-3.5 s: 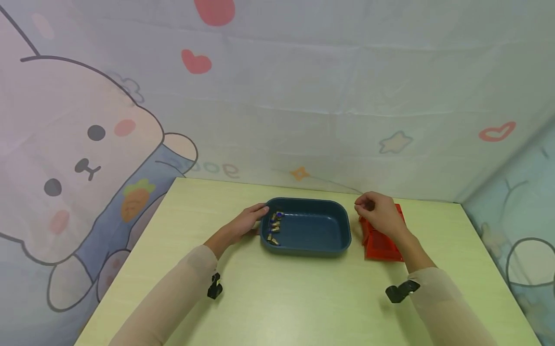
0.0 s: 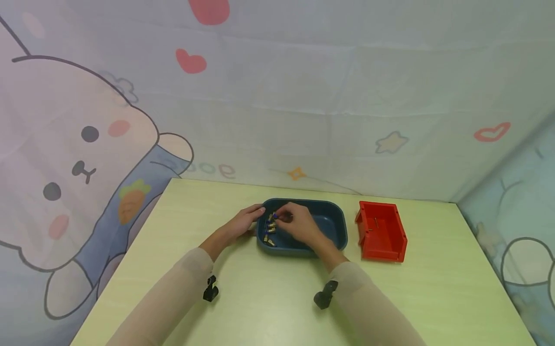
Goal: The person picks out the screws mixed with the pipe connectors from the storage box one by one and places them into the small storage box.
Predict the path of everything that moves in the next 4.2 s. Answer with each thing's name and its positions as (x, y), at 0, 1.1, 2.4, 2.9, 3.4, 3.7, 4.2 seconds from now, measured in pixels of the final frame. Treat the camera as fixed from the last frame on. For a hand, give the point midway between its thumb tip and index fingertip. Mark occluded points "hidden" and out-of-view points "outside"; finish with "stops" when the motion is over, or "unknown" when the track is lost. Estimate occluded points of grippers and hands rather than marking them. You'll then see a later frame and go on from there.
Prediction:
right hand: (274, 216) (267, 218) (266, 224) stops

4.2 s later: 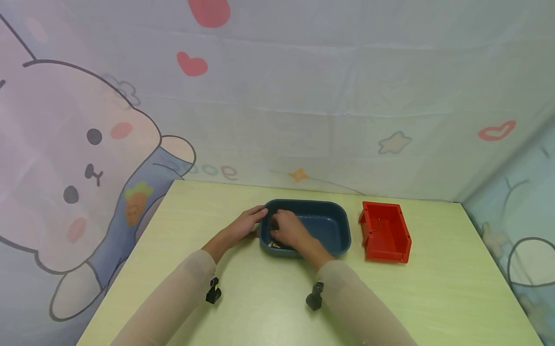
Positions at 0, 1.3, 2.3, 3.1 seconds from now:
small metal screw: hidden (283, 223) (303, 217) hidden
right hand: (269, 226) (280, 221) (298, 216) unknown

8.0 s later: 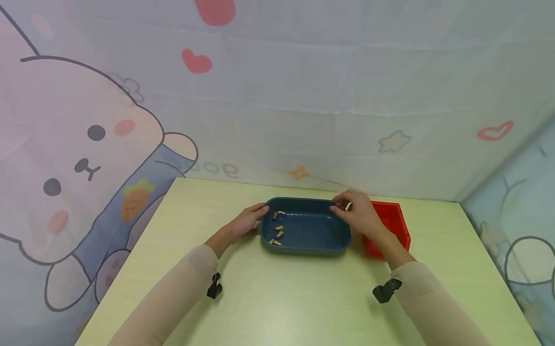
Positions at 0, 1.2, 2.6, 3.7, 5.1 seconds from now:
right hand: (327, 204) (295, 209) (275, 217) (269, 220) (272, 224)

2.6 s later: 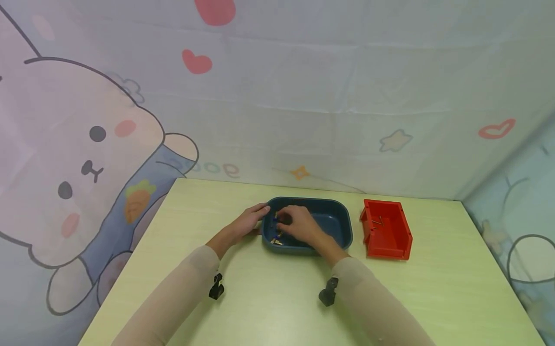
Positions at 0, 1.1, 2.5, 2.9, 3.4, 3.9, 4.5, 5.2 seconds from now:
small metal screw: hidden hidden hidden hidden hidden (274, 227) (277, 227) (291, 228)
right hand: (276, 217) (270, 220) (273, 224) (274, 224) (275, 224) (274, 224) (277, 224) (292, 224)

